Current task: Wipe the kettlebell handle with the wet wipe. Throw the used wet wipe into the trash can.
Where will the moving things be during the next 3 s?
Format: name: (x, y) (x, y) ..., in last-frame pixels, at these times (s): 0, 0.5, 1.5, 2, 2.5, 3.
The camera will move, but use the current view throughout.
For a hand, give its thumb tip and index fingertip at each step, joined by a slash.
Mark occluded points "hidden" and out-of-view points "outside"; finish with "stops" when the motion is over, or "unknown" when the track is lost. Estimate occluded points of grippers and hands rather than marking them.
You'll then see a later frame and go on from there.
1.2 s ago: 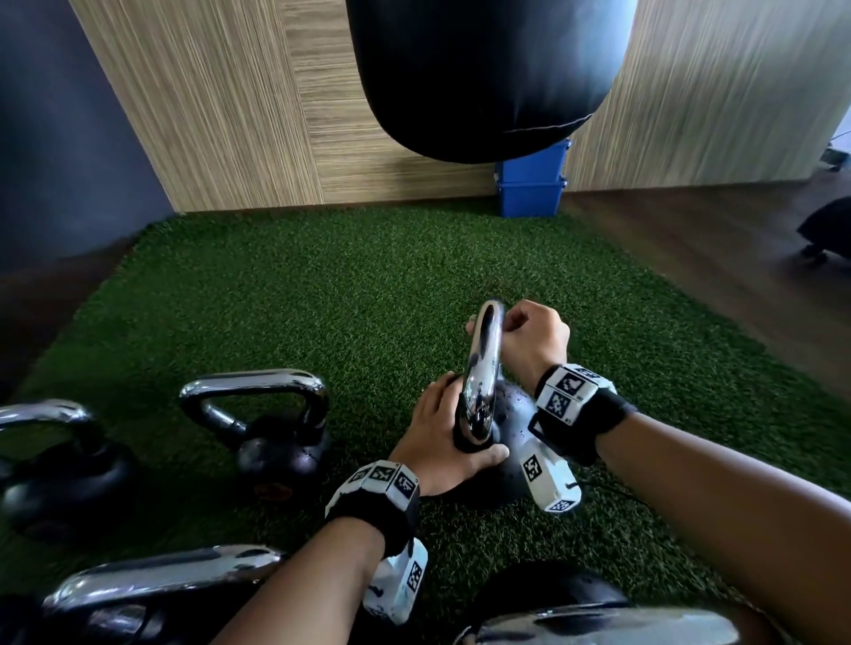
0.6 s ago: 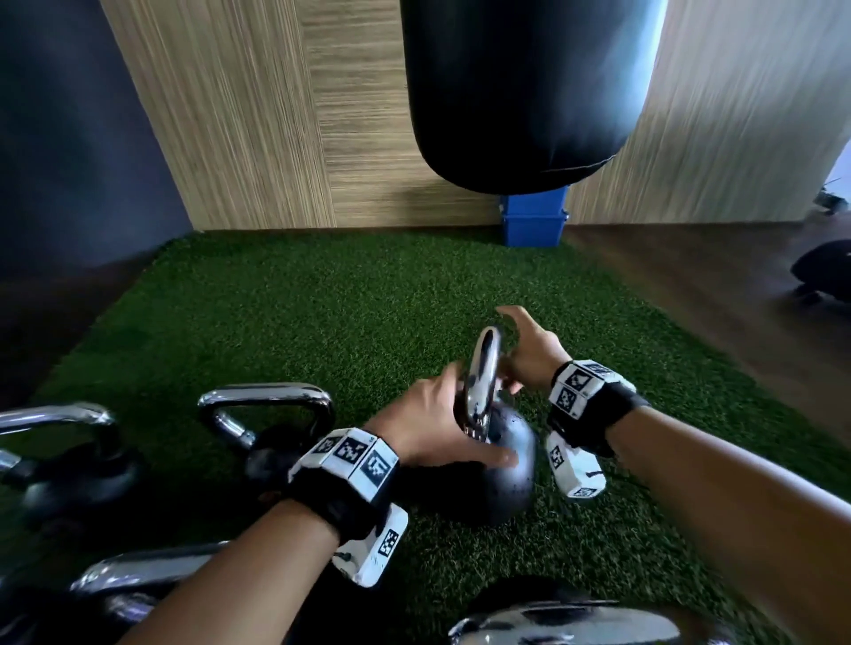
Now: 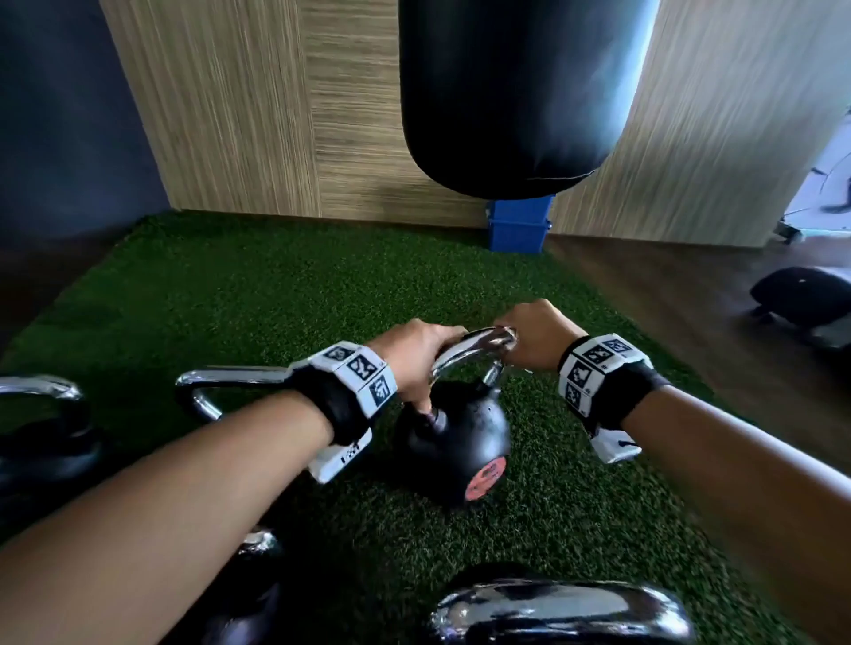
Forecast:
black kettlebell with chrome handle: (456, 419) (459, 427) (436, 450) (436, 450) hidden hidden
left hand: (435, 420)/(462, 341) (417, 380)/(442, 335) unknown
right hand: (497, 347)/(507, 351) (519, 366)/(514, 357) unknown

